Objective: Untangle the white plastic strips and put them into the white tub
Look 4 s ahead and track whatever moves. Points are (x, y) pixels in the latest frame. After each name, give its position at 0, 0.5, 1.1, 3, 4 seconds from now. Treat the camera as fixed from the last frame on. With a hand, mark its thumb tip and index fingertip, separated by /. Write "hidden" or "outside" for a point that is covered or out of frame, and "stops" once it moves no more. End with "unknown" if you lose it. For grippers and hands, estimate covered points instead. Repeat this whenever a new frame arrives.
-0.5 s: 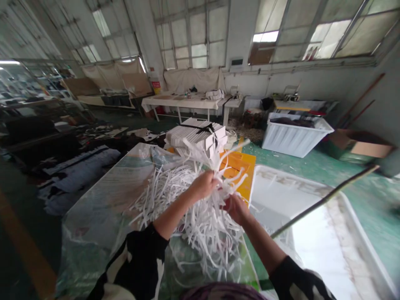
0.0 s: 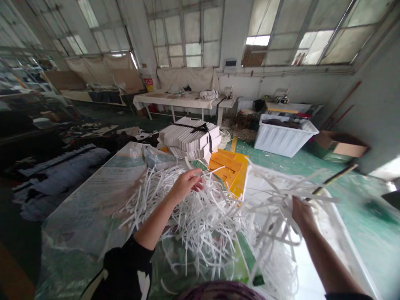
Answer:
tangled pile of white plastic strips: (191, 212) (191, 212) (186, 194) (180, 204) (180, 204)
bunch of white plastic strips: (242, 217) (267, 244) stops
bunch of white plastic strips: hidden hidden hidden (198, 192) (214, 191)
left hand: (201, 175)/(202, 170) (243, 205)/(251, 197) (192, 226)/(190, 216) (196, 173)/(192, 174) (212, 183)/(210, 183)

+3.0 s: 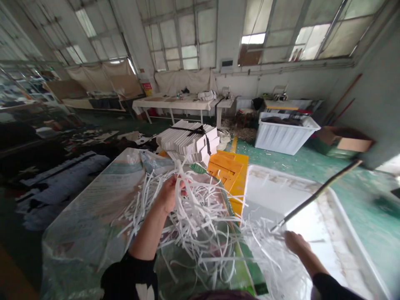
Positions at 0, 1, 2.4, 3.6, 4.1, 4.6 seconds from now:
bunch of white plastic strips: (191, 200) (209, 198) (282, 226) (320, 253) (318, 255) (338, 282)
left hand: (188, 181)/(185, 181) (206, 190)/(204, 189) (276, 225)/(276, 223) (316, 249)/(319, 249) (304, 231)/(304, 231) (323, 223)/(314, 211)
right hand: (277, 229)/(278, 233) (215, 207)/(215, 214) (295, 229)/(288, 227) (333, 252)/(319, 249) (339, 256)/(334, 257) (348, 266)/(339, 264)

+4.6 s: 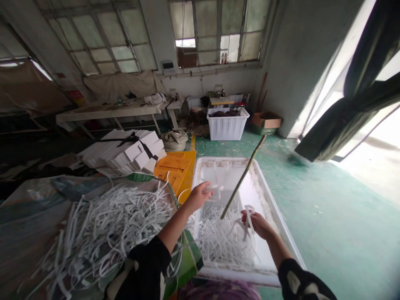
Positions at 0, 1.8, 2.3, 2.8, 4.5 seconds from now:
small bunch of white plastic strips: hidden (163, 252) (207, 218) hidden hidden
left hand: (213, 192)/(212, 185) (159, 264)/(163, 248) unknown
right hand: (245, 215)/(242, 216) (163, 244)/(160, 245) (206, 209)/(205, 210) (181, 226)/(179, 207) (155, 247)/(154, 248)

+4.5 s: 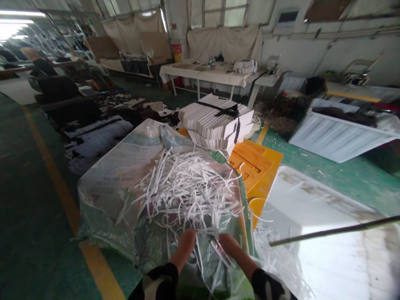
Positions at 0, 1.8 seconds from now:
left hand: (193, 235)/(197, 234) (221, 291)/(229, 267)
right hand: (219, 241)/(216, 239) (253, 273)/(241, 260)

